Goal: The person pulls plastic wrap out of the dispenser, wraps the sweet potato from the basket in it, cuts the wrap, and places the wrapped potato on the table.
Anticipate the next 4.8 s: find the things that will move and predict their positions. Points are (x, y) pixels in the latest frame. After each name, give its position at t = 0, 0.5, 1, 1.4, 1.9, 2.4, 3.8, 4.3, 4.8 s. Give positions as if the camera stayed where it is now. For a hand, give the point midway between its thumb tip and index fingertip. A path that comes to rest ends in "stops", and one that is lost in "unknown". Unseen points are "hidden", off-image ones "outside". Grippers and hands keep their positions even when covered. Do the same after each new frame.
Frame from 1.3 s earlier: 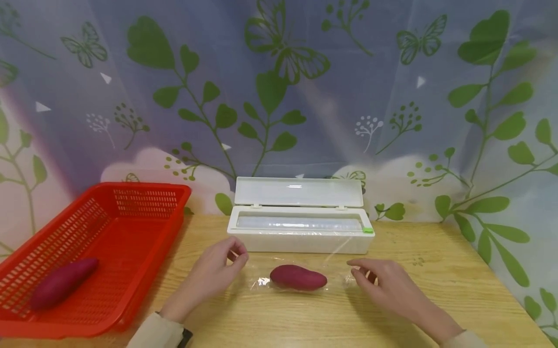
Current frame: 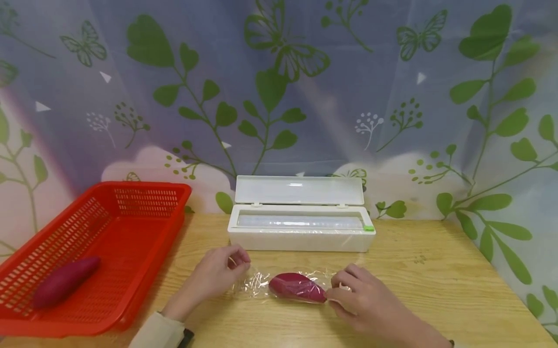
purple sweet potato: (297, 287) (301, 276) (300, 275) (301, 270) (299, 263) (299, 261) (278, 257) stops
clear plastic wrap sheet: (292, 283) (287, 273) (300, 272) (301, 268) (299, 262) (299, 261) (270, 260) stops
left hand: (250, 260) (247, 251) (291, 270) (290, 265) (289, 258) (288, 254) (336, 229) (356, 219) (364, 224)
right hand: (322, 292) (311, 282) (311, 274) (312, 264) (310, 260) (317, 251) (357, 223) stops

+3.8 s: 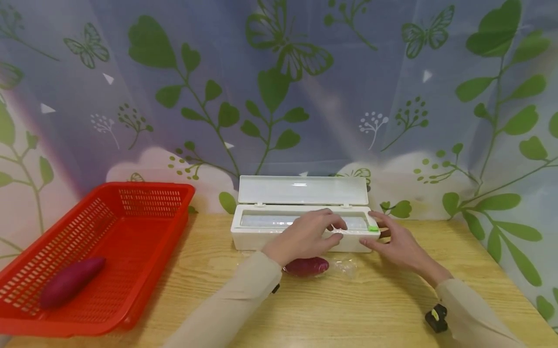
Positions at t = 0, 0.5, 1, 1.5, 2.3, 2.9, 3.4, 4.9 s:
left hand: (339, 229) (361, 219) (368, 225) (363, 226) (361, 226) (366, 225) (360, 227) (322, 227)

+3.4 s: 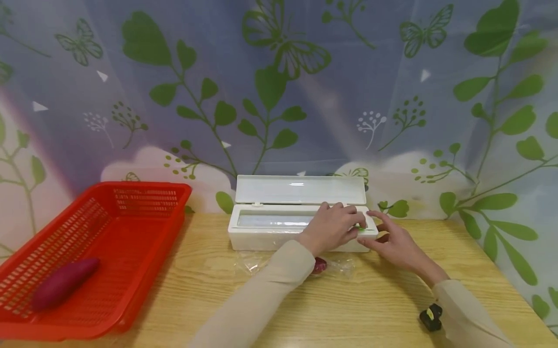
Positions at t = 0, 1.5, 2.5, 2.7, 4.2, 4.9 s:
left hand: (358, 226) (320, 226) (302, 226) (301, 226) (244, 225) (238, 225)

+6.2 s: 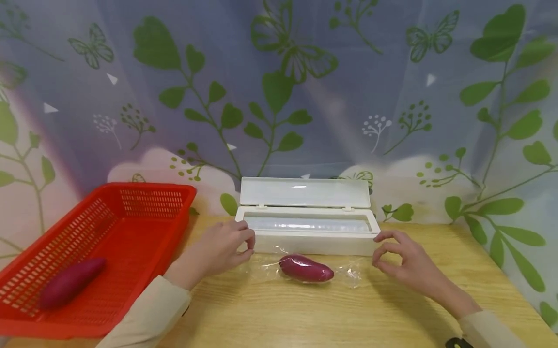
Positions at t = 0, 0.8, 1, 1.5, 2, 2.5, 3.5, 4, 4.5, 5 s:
purple sweet potato: (306, 269) (306, 269) (306, 269) (305, 279) (306, 274) (305, 290) (307, 284) (313, 279) (316, 291) (315, 288)
clear plastic wrap sheet: (304, 268) (305, 272) (305, 274) (311, 279) (307, 274) (304, 290) (307, 283) (313, 278) (316, 290) (315, 288)
left hand: (251, 246) (257, 256) (262, 247) (297, 265) (296, 269) (289, 278) (286, 276) (291, 269) (296, 277) (301, 271)
right hand: (370, 258) (363, 281) (363, 278) (353, 270) (331, 272) (320, 288) (321, 284) (319, 278) (321, 287) (322, 285)

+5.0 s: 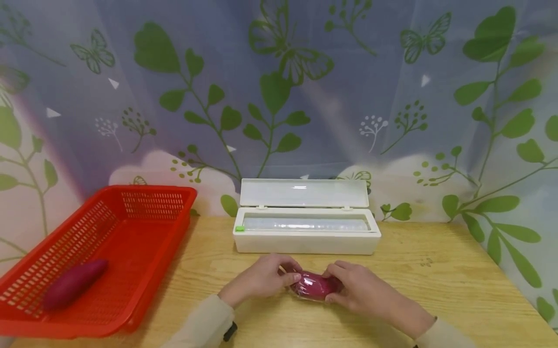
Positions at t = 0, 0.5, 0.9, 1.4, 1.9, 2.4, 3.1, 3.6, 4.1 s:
purple sweet potato: (315, 286) (322, 283) (377, 268) (443, 244) (449, 253) (449, 253) (446, 252) stops
clear plastic wrap sheet: (315, 286) (321, 283) (376, 268) (442, 244) (448, 253) (448, 252) (446, 252) stops
left hand: (301, 270) (288, 246) (268, 236) (267, 236) (267, 236) (266, 236) (259, 222) (259, 219) (256, 217)
right hand: (322, 283) (324, 281) (371, 265) (432, 246) (441, 250) (439, 246) (392, 233) (358, 221) (348, 214)

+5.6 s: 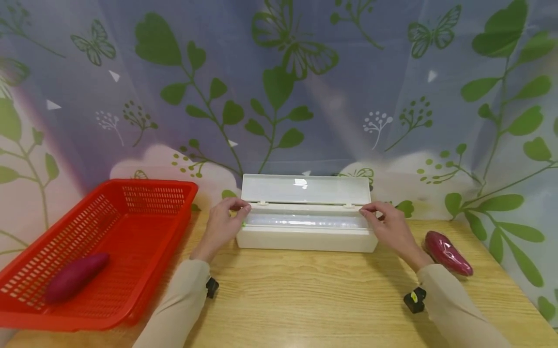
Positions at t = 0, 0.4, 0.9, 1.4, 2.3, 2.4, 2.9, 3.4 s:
clear plastic wrap sheet: (305, 214) (305, 210) (306, 205) (305, 201) (307, 195) (306, 195) (307, 191) (308, 188)
left hand: (251, 205) (249, 199) (249, 189) (248, 184) (246, 176) (246, 175) (245, 171) (244, 166)
right hand: (356, 210) (359, 201) (364, 192) (366, 187) (371, 178) (371, 177) (373, 171) (375, 166)

